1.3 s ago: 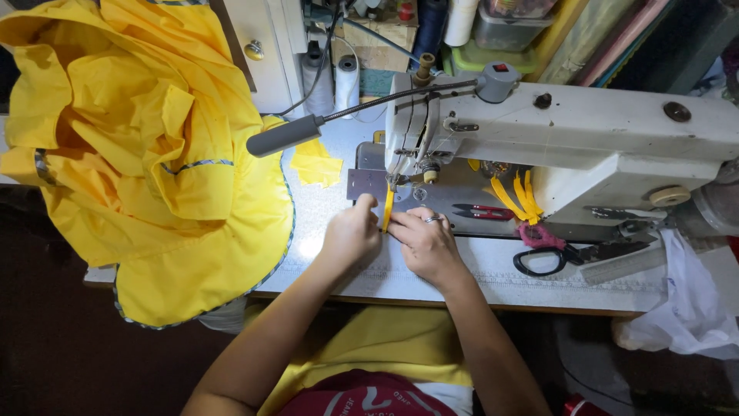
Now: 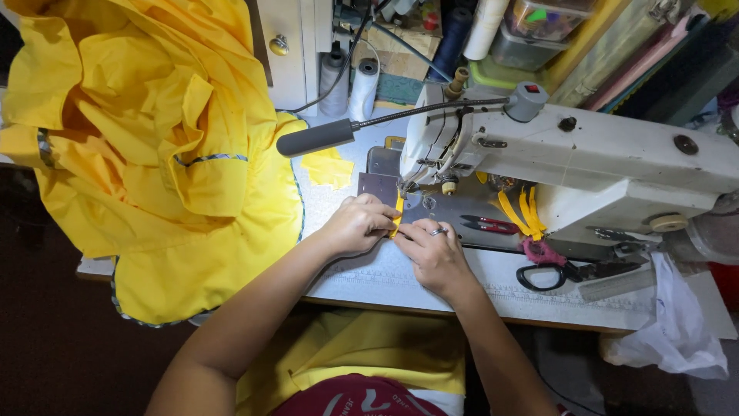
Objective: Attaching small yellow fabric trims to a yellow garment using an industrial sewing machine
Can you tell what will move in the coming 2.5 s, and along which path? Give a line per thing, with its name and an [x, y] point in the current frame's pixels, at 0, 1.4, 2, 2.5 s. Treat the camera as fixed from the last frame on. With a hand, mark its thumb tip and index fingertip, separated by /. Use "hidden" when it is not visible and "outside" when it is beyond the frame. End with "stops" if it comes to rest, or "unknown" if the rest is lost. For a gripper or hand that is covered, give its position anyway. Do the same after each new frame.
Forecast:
narrow yellow fabric strip: [397, 215] [400, 200] [395, 212] [398, 211]
right hand: [419, 249]/[395, 239] [401, 223]/[398, 223] [408, 215]/[400, 216] [403, 225]/[396, 225]

